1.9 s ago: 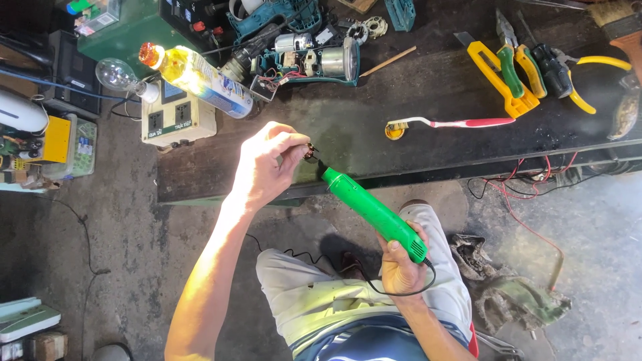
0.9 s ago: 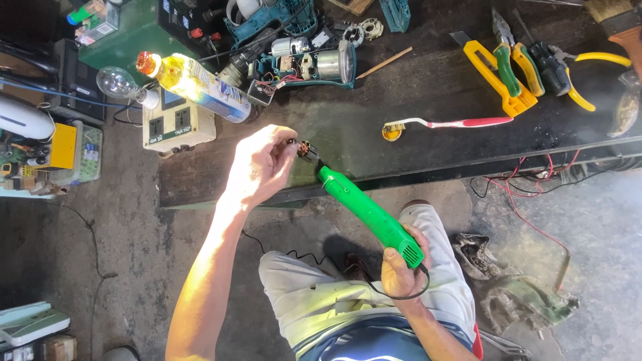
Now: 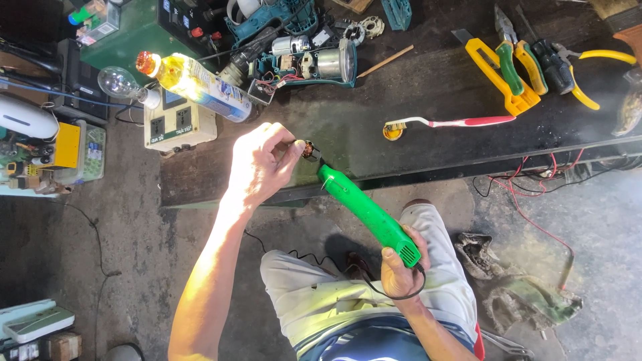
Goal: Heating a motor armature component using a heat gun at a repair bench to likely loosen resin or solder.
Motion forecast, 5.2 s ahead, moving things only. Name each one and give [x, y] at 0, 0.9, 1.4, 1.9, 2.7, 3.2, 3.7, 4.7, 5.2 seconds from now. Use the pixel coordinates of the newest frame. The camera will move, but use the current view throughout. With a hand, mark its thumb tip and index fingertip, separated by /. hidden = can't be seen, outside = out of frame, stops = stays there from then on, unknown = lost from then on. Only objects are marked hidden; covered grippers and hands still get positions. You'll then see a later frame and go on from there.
green heat gun: [370, 213] [372, 212] [373, 212] [372, 211] [373, 211] [376, 211] [379, 210] [374, 223] [376, 228]
small copper-wound motor armature: [310, 151] [306, 152] [307, 152] [307, 154] [308, 159] [307, 161] [311, 163] [314, 165] [317, 164]
left hand: [299, 143]/[289, 151] [291, 145]/[298, 139] [296, 141]/[301, 138] [290, 146]/[299, 140] [292, 151]/[297, 148] [290, 155]/[304, 153] [290, 159]/[305, 163] [307, 161]/[313, 160] [313, 156]/[316, 155]
right hand: [389, 252]/[407, 230] [393, 251]/[407, 230] [393, 250]/[408, 229] [394, 250]/[408, 228] [392, 250]/[407, 229] [396, 250]/[411, 228] [401, 249]/[415, 226] [392, 268]/[410, 242] [388, 271]/[410, 251]

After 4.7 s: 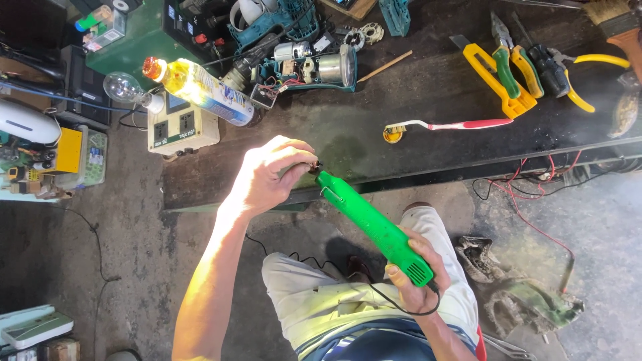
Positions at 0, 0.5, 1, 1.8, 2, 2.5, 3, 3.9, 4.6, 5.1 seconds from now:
green heat gun: [374, 225] [376, 229] [373, 230] [370, 242] [373, 241] [374, 240] [372, 240] [372, 243] [368, 240] [371, 238]
left hand: [309, 163]/[314, 163] [314, 158]/[317, 158] [312, 159]/[313, 152] [324, 162]/[300, 168] [320, 164]/[310, 161] [302, 162]/[312, 160] [301, 164]/[313, 163] [312, 157]/[301, 164] [300, 161]/[301, 156] [312, 158]/[306, 156]
right hand: [392, 269]/[410, 243] [388, 272]/[410, 252] [385, 273]/[405, 253] [380, 287]/[400, 268] [381, 285]/[403, 267] [382, 283]/[404, 265] [379, 284]/[400, 264] [381, 286]/[401, 269] [377, 280]/[398, 264] [381, 280]/[402, 263]

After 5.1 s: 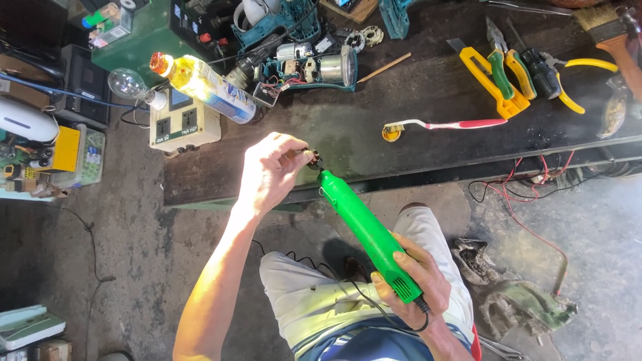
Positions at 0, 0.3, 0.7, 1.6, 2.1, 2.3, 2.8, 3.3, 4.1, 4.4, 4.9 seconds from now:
green heat gun: [369, 233] [369, 232] [369, 231] [369, 224] [371, 219] [384, 216] [398, 186] [399, 178] stops
left hand: [312, 155]/[306, 152] [312, 154]/[307, 153] [310, 157]/[309, 155] [306, 150]/[303, 145] [307, 148]/[307, 142] [308, 149]/[306, 146] [316, 152]/[314, 145] [316, 148]/[314, 142] stops
right hand: [378, 274]/[398, 256] [377, 273]/[398, 256] [377, 273]/[397, 255] [376, 265]/[398, 248] [377, 260]/[404, 237] [392, 260]/[421, 226] [409, 215]/[457, 181] [410, 205]/[460, 170] [405, 200]/[457, 166] stops

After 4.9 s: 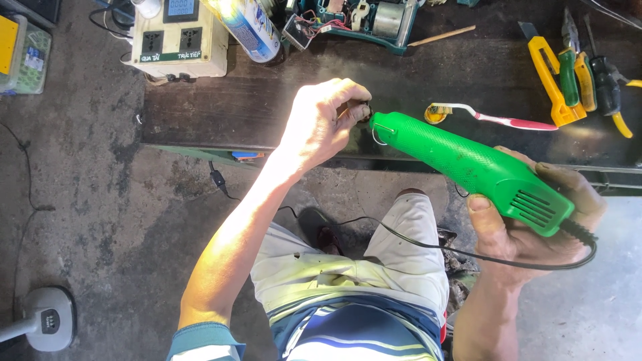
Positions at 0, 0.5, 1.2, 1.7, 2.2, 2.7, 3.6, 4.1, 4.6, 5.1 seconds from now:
green heat gun: [469, 167] [473, 168] [473, 167] [471, 166] [477, 166] [472, 162] [444, 171] [436, 185] [438, 188] [415, 202]
small copper-wound motor armature: [363, 116] [364, 114] [367, 115] [365, 112] [366, 111] [364, 110] [338, 124] [342, 132] [341, 129] [324, 154]
left hand: [363, 109]/[366, 102] [362, 106]/[362, 102] [361, 107]/[370, 98] [361, 105]/[367, 98] [364, 103]/[366, 98] [361, 102]/[363, 97] [326, 129]/[321, 118] [318, 143]/[318, 135] [315, 137]/[313, 131] [307, 168]/[310, 162]
right hand: [478, 199]/[545, 171] [480, 199]/[553, 173] [480, 199]/[551, 172] [480, 197]/[547, 171] [487, 195]/[565, 173] [481, 193]/[558, 171] [455, 209]/[523, 183] [458, 218]/[502, 202] [459, 223]/[501, 211] [445, 238]/[457, 255]

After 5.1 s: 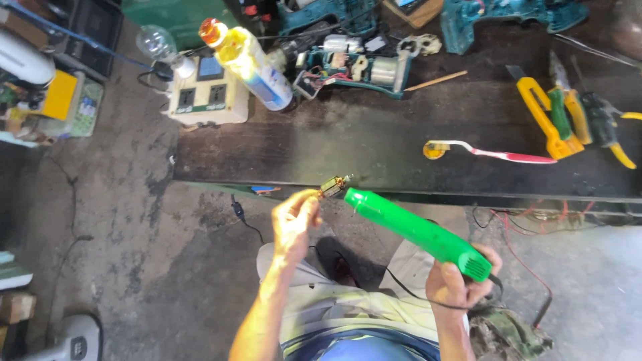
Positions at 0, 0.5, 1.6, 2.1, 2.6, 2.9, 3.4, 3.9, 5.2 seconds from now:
green heat gun: [419, 231] [420, 260] [435, 294] [407, 300] [398, 299] [398, 300] [442, 276] [449, 221] [441, 216]
small copper-wound motor armature: [332, 187] [320, 221] [320, 267] [323, 268] [323, 265] [326, 272] [332, 210] [357, 152] [360, 164]
left hand: [316, 199]/[319, 194] [319, 228]/[326, 226] [306, 257]/[312, 252] [310, 259]/[316, 253] [322, 262]/[324, 256] [316, 263]/[321, 261] [334, 206]/[323, 207] [354, 148]/[344, 152] [361, 155]/[358, 149]
right hand: [450, 267]/[463, 284] [456, 263]/[442, 292] [483, 332]/[515, 307] [434, 301]/[430, 331] [426, 325]/[412, 341] [420, 338]/[444, 311] [466, 311]/[516, 314] [464, 256]/[527, 261] [453, 248]/[507, 245]

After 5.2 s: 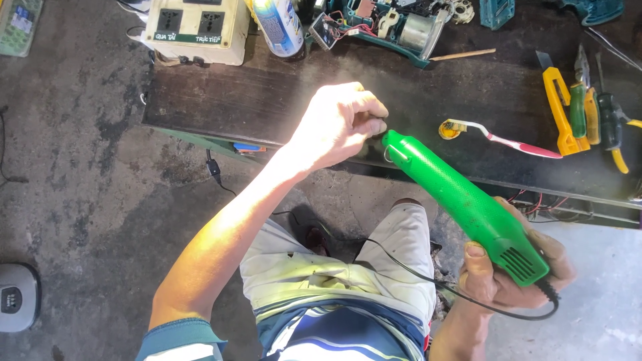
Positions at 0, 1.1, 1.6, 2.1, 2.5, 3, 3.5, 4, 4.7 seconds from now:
green heat gun: [466, 204] [474, 215] [469, 206] [470, 206] [472, 207] [477, 213] [472, 211] [476, 211] [480, 213]
small copper-wound motor armature: [379, 136] [384, 138] [385, 133] [387, 134] [390, 137] [389, 136] [387, 135] [392, 135] [398, 137]
right hand: [477, 239]/[534, 241] [483, 250]/[549, 258] [474, 243]/[536, 248] [475, 243]/[540, 247] [477, 245]/[538, 250] [484, 250]/[549, 258] [477, 251]/[543, 256] [483, 249]/[546, 255] [487, 250]/[548, 257]

